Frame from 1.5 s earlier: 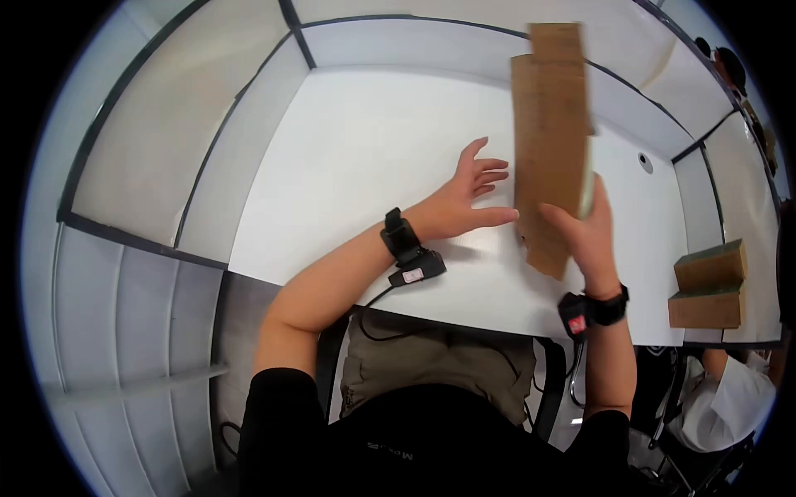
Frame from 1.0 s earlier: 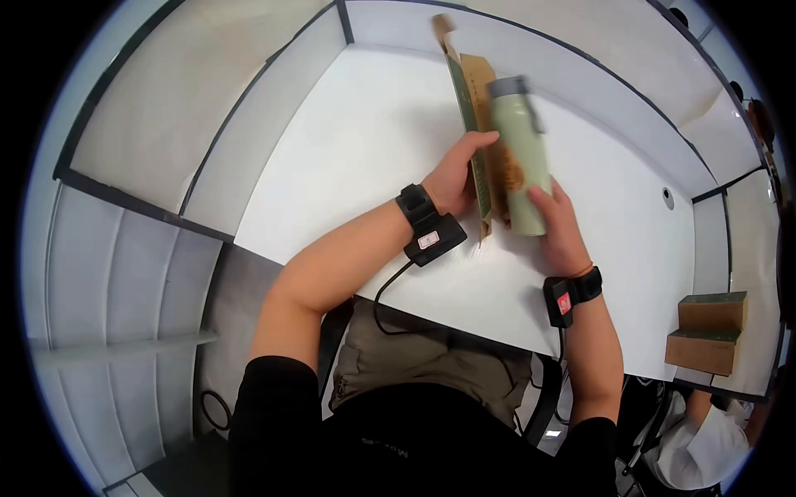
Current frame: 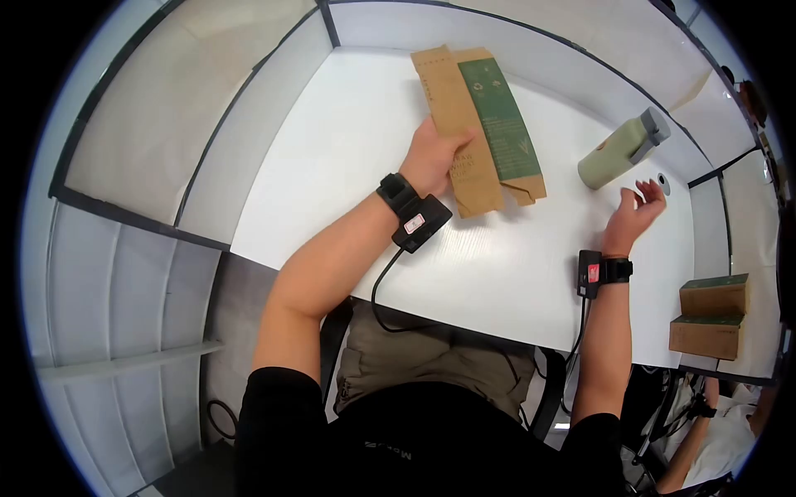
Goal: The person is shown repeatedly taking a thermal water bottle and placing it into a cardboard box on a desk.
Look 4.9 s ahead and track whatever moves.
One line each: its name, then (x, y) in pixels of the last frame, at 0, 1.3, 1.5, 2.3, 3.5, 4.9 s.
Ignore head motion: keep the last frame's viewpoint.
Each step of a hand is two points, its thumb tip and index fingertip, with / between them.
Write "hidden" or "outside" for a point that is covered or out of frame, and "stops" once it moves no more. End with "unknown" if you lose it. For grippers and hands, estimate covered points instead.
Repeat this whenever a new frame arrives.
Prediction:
brown and green cardboard box: (480, 129) (508, 137) (512, 131) (525, 130) (508, 135) (453, 98)
green thermal bottle with gray lid: (622, 149) (622, 149) (622, 149) (622, 149) (622, 149) (556, 155)
left hand: (475, 127)/(475, 111) (518, 196)/(490, 102) (501, 188)/(498, 115) (499, 164)/(491, 162) (490, 111)/(494, 144) (444, 87)/(476, 88)
right hand: (623, 182)/(644, 179) (540, 183)/(539, 155) (539, 181)/(533, 158) (542, 180)/(536, 157) (549, 188)/(544, 185) (564, 195)/(577, 159)

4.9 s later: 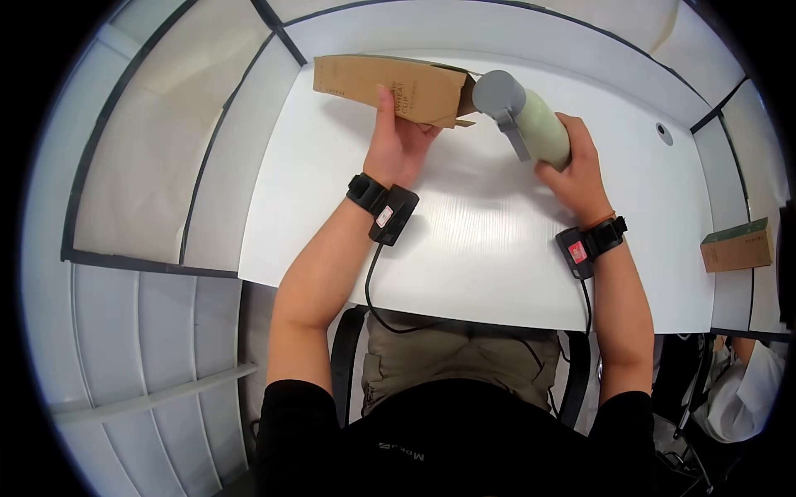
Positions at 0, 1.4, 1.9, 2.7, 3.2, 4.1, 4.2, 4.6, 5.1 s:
brown and green cardboard box: (396, 91) (439, 106) (479, 125) (485, 115) (485, 115) (478, 114) stops
green thermal bottle with gray lid: (527, 121) (504, 165) hidden hidden hidden hidden hidden hidden hidden
left hand: (379, 84)/(419, 75) (456, 104)/(466, 117) (470, 118)/(459, 121) (463, 171)/(464, 100) (476, 181)/(470, 106) (472, 169)/(483, 117) (469, 169)/(483, 118) (475, 171)/(482, 117) (473, 165)/(485, 116)
right hand: (544, 161)/(548, 119) (488, 189)/(500, 118) (503, 178)/(502, 117) (515, 191)/(503, 118) (505, 178)/(500, 121) (521, 179)/(501, 117) (523, 181)/(501, 117) (512, 181)/(500, 119) (508, 189)/(502, 118)

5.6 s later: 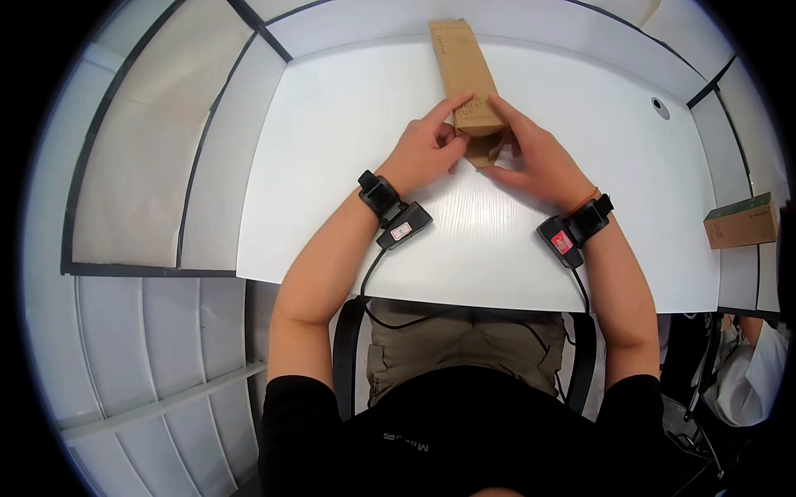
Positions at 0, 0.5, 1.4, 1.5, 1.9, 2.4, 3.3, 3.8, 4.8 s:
brown and green cardboard box: (468, 87) (468, 84) (476, 79) (474, 79) (473, 82) (477, 57) (492, 70) (481, 74) (498, 69)
green thermal bottle with gray lid: hidden hidden hidden hidden hidden hidden (491, 22) (478, 36) hidden
left hand: (462, 143)/(468, 97) (473, 164)/(469, 94) (475, 135)/(466, 80) (481, 142)/(465, 83) (468, 100)/(465, 132) (474, 126)/(468, 98) (468, 111)/(463, 72) (480, 130)/(450, 68) (508, 45)/outside
right hand: (494, 166)/(491, 96) (502, 154)/(491, 105) (502, 131)/(494, 88) (497, 135)/(495, 90) (507, 108)/(502, 111) (500, 136)/(507, 78) (491, 139)/(502, 88) (521, 121)/(518, 98) (541, 13)/(531, 7)

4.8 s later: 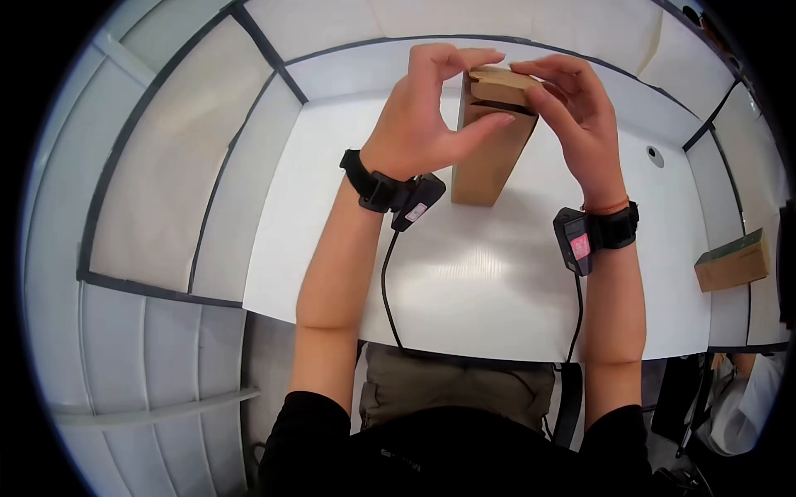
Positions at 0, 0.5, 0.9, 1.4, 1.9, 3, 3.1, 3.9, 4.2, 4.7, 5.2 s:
brown and green cardboard box: (493, 139) (484, 140) (486, 141) (489, 143) (495, 132) (716, 362) (719, 351) (713, 333) stops
left hand: (502, 119)/(469, 68) (495, 124)/(500, 80) (495, 128)/(487, 73) (499, 127)/(497, 93) (491, 180)/(464, 105) (464, 207)/(462, 177) stops
right hand: (533, 87)/(525, 80) (512, 110)/(492, 89) (514, 97)/(497, 80) (520, 104)/(506, 99) (478, 168)/(502, 120) (693, 323)/(704, 310) (696, 320)/(706, 308) (710, 367)/(725, 369) (712, 348)/(738, 343) (714, 340)/(718, 331) (714, 358)/(733, 342)

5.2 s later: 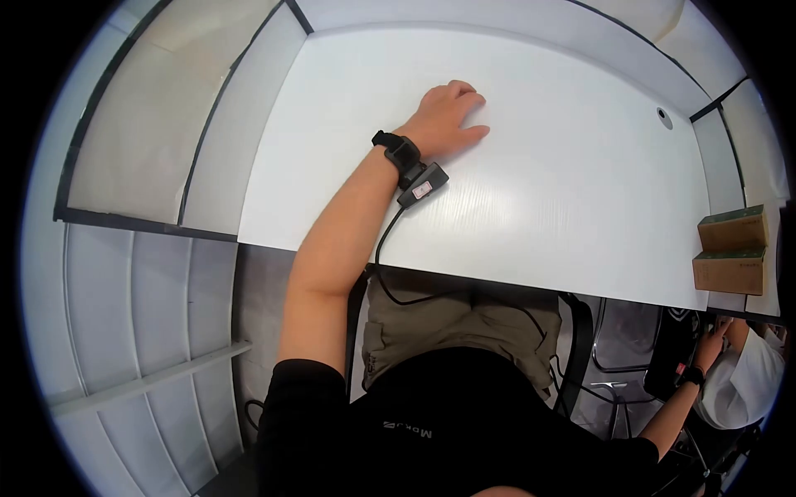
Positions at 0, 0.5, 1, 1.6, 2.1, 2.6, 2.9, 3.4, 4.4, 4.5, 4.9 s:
brown and green cardboard box: hidden hidden hidden (709, 350) (729, 356) (538, 60) (423, 57) (442, 75) (483, 84) (481, 87) (486, 76)
cream thermal bottle with gray lid: hidden hidden hidden hidden hidden (576, 51) (433, 45) (580, 63) stops
left hand: (483, 131)/(479, 105) (483, 131)/(480, 103) (483, 131)/(479, 103) (483, 131)/(479, 105) (483, 119)/(481, 103) (506, 106)/(477, 58) (467, 75)/(448, 53) (423, 56)/(469, 65) (476, 86)/(474, 69) (477, 87)/(472, 72) (472, 84)/(470, 79)
right hand: (712, 327)/(730, 315) (713, 317)/(724, 304) (719, 311)/(731, 304) (712, 335)/(721, 324) (702, 370)/(709, 359) (553, 114)/(567, 84) (449, 107)/(475, 68) (562, 78)/(570, 65) (507, 122)/(502, 124) (500, 127)/(494, 127) (513, 107)/(499, 117)

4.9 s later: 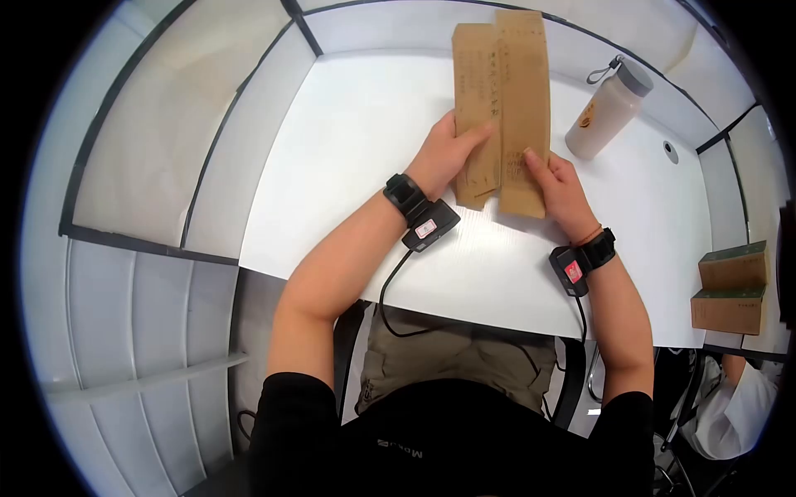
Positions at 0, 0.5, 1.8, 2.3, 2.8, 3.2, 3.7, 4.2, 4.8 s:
left hand: (488, 125)/(486, 116) (488, 125)/(486, 116) (514, 155)/(480, 89) (493, 166)/(484, 102) (493, 138)/(482, 100) (495, 148)/(502, 116) (499, 141)/(492, 123) (486, 120)/(485, 143) (480, 116)/(482, 128)
right hand: (527, 152)/(512, 158) (531, 156)/(522, 176) (514, 186)/(526, 134) (524, 167)/(523, 179) (531, 160)/(524, 154) (541, 152)/(540, 132) (546, 150)/(543, 158) (556, 143)/(547, 161) (547, 150)/(541, 155)

